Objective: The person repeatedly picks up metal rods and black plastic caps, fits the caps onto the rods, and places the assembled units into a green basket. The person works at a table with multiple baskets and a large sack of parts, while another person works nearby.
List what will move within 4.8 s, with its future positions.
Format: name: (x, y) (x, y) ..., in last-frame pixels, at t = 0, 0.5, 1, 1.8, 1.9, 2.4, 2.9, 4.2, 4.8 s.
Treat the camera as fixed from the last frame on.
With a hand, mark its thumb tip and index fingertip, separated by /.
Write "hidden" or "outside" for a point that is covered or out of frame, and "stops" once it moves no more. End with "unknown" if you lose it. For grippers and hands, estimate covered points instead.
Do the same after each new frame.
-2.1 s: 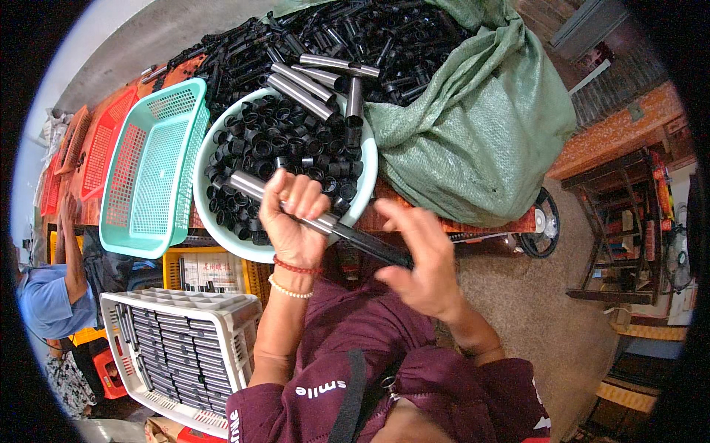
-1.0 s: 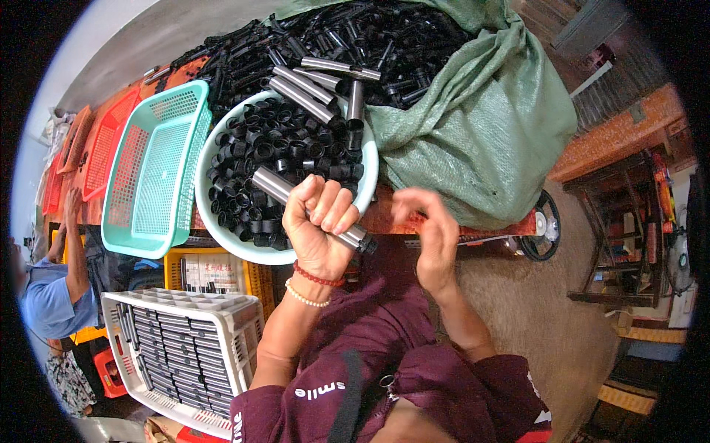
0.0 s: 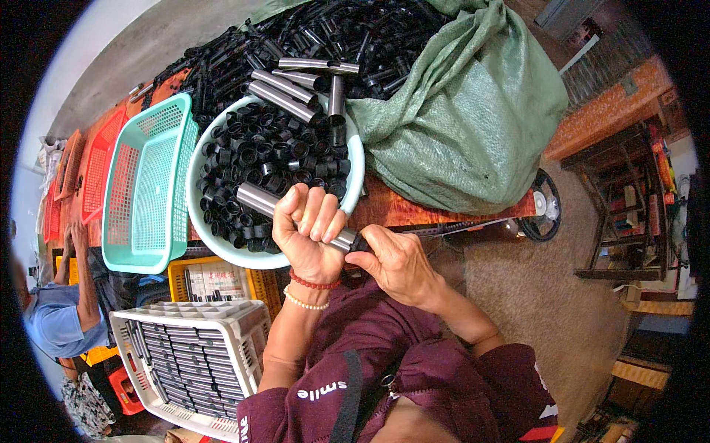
silver metal tube: (295, 216) (299, 223) (315, 232) (250, 269) (260, 270) (326, 259) (390, 205) (392, 208) hidden
black plastic insert rod: (358, 244) (363, 250) (377, 269) (308, 290) (310, 282) (317, 246) hidden hidden hidden
black plastic cap: hidden hidden hidden hidden hidden (331, 168) (401, 195) (415, 199) hidden
left hand: (289, 186)/(291, 219) (296, 192)/(298, 224) (311, 204)/(313, 237) (272, 250)/(272, 273) (291, 255)/(286, 277) (363, 247)/(346, 263) (412, 202)/(407, 190) (414, 206)/(407, 197) (423, 211)/(416, 203)
right hand: (348, 260)/(369, 244) (348, 265)/(371, 249) (404, 306)/(410, 203) (326, 191)/(316, 174) (322, 194)/(315, 176) (336, 175)/(334, 152) (408, 206)/(401, 185) (400, 212)/(422, 195) (363, 225)/(372, 211)

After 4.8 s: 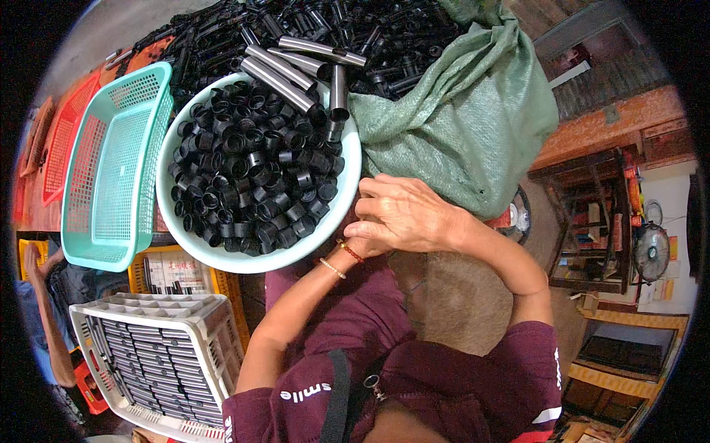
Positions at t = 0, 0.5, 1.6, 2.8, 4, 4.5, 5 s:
silver metal tube: hidden hidden (102, 186) (97, 243) hidden hidden hidden
silver metal tube: (339, 92) (339, 92) (339, 92) (373, 110) (336, 254) (276, 231) (270, 195)
left hand: (407, 215)/(400, 207) (404, 214)/(400, 206) (117, 196)/(105, 175) (307, 193)/(309, 167) (340, 260)/(354, 229) (283, 229)/(299, 217) (279, 188)/(285, 171)
right hand: (357, 230)/(364, 215) (359, 208)/(366, 209) (454, 190)/(417, 190) (406, 143)/(416, 114) (366, 210)/(357, 206) (377, 89)/(392, 76) (448, 98)/(450, 79)

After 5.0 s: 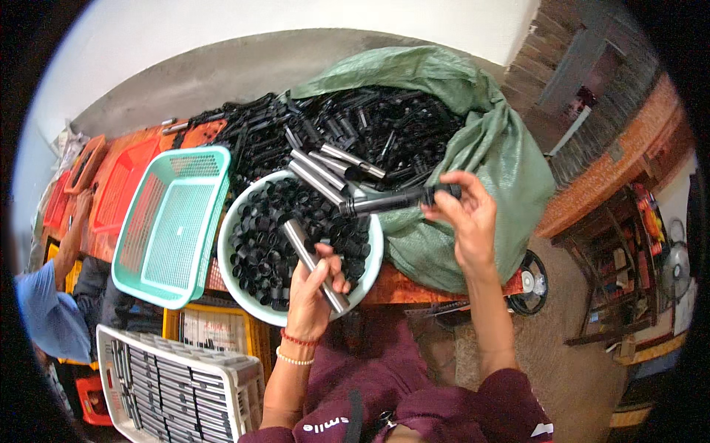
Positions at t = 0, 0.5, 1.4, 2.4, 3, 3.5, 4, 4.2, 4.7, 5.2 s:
silver metal tube: (316, 266) (318, 272) (325, 263) (346, 279) (343, 275) (339, 277) (317, 273) (317, 265) (304, 283) (285, 282)
black plastic insert rod: (399, 199) (386, 254) (396, 320) (383, 334) (382, 322) (378, 321) (368, 312) (371, 318) (360, 314) (367, 312)
left hand: (323, 261)/(327, 250) (340, 266)/(342, 253) (313, 243)/(333, 257) (355, 268)/(360, 286) (351, 263)/(357, 277) (348, 263)/(354, 281) (297, 272)/(332, 270) (294, 256)/(326, 253) (307, 257)/(305, 284) (275, 258)/(277, 283)
right hand: (441, 192)/(442, 177) (408, 261)/(408, 237) (401, 315)/(380, 313) (378, 319)/(371, 333) (379, 319)/(373, 328) (376, 319)/(375, 327) (369, 319)/(365, 314) (364, 330)/(365, 323) (367, 325)/(375, 310) (377, 333)/(387, 291)

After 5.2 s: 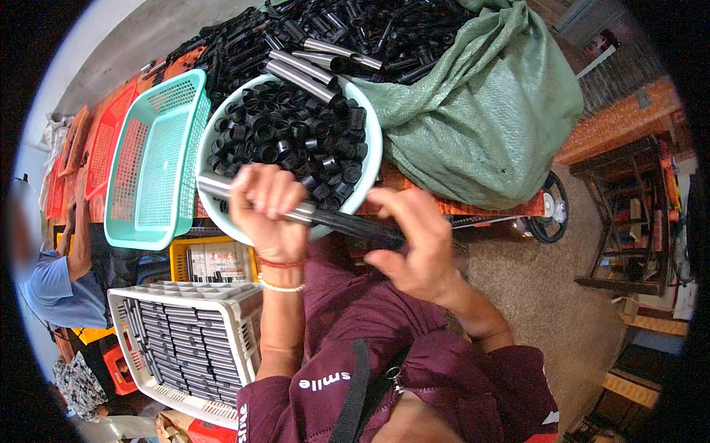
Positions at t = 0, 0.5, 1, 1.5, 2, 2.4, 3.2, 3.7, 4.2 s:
silver metal tube: (257, 197) (273, 205) (315, 207) (312, 206) (304, 211) (286, 216) (291, 244) (389, 226) (403, 189)
black plastic insert rod: (357, 227) (367, 240) (381, 248) (371, 240) (364, 242) (347, 247) (379, 226) (392, 216) hidden
black plastic cap: hidden hidden hidden hidden hidden hidden hidden (396, 146) (421, 164)
left hand: (242, 170)/(247, 200) (243, 175)/(250, 207) (312, 177)/(311, 213) (308, 176)/(307, 209) (297, 182)/(300, 212) (271, 181)/(274, 214) (322, 237)/(311, 259) (408, 223)/(396, 229) (420, 190)/(416, 184)
right hand: (370, 254)/(383, 199) (433, 279)/(401, 157) (417, 241)/(380, 141) (356, 258)/(380, 234) (348, 261)/(374, 234) (432, 323)/(468, 186) (332, 174)/(329, 154) (398, 161)/(388, 128) (425, 180)/(436, 163)

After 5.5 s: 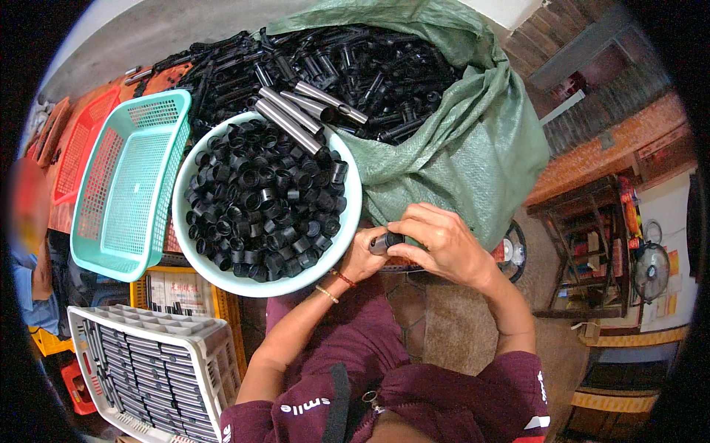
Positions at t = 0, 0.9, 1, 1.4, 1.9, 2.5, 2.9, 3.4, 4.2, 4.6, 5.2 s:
silver metal tube: (378, 245) hidden hidden hidden hidden (126, 206) (122, 235) (114, 246) stops
black plastic cap: (394, 238) hidden hidden hidden hidden (106, 180) (118, 217) (131, 249) stops
silver metal tube: (288, 126) (288, 126) (288, 126) (288, 126) (288, 126) (288, 126) (288, 126) (288, 126) (309, 142) (294, 339) (187, 314)
left hand: (398, 245)/(393, 236) (397, 257)/(396, 238) (397, 257)/(397, 237) (401, 265)/(403, 243) (399, 256)/(397, 246) (134, 214)/(133, 201) (119, 222)/(123, 213) (116, 257)/(100, 268) (115, 255)/(95, 255) (293, 349)/(324, 328) (187, 318)/(202, 293)
right hand: (399, 251)/(397, 230) (349, 252)/(362, 247) (354, 244)/(362, 243) (366, 235)/(370, 238) (376, 214)/(376, 229) (403, 243)/(389, 250) (404, 249)/(395, 253) (339, 159)/(343, 149) (338, 173)/(338, 147) (333, 327)/(298, 305) (214, 106)/(213, 91)

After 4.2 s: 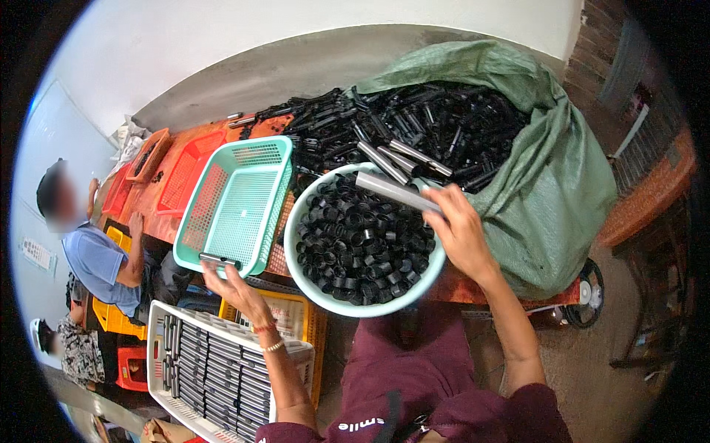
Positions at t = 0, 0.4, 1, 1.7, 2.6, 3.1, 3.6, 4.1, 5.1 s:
silver metal tube: (399, 193) (374, 345) (284, 321) (285, 314) (377, 293) (382, 279) (381, 261) (391, 272) (400, 306)
black plastic insert rod: hidden hidden hidden (295, 166) (407, 257) (462, 274) (416, 310) (425, 331) (427, 347)
left hand: (224, 267)/(202, 263) (371, 356)/(401, 347) (283, 324)/(300, 308) (292, 322)/(308, 308) (410, 316)/(399, 287) (391, 271)/(397, 264) (372, 251)/(384, 246) (390, 268)/(397, 259) (399, 304)/(407, 294)
right hand: (424, 218)/(423, 196) (408, 341)/(382, 318) (318, 158)/(315, 145) (300, 153)/(301, 144) (411, 238)/(402, 221) (464, 259)/(448, 248) (418, 319)/(411, 320) (415, 320)/(416, 332) (423, 348)/(423, 355)

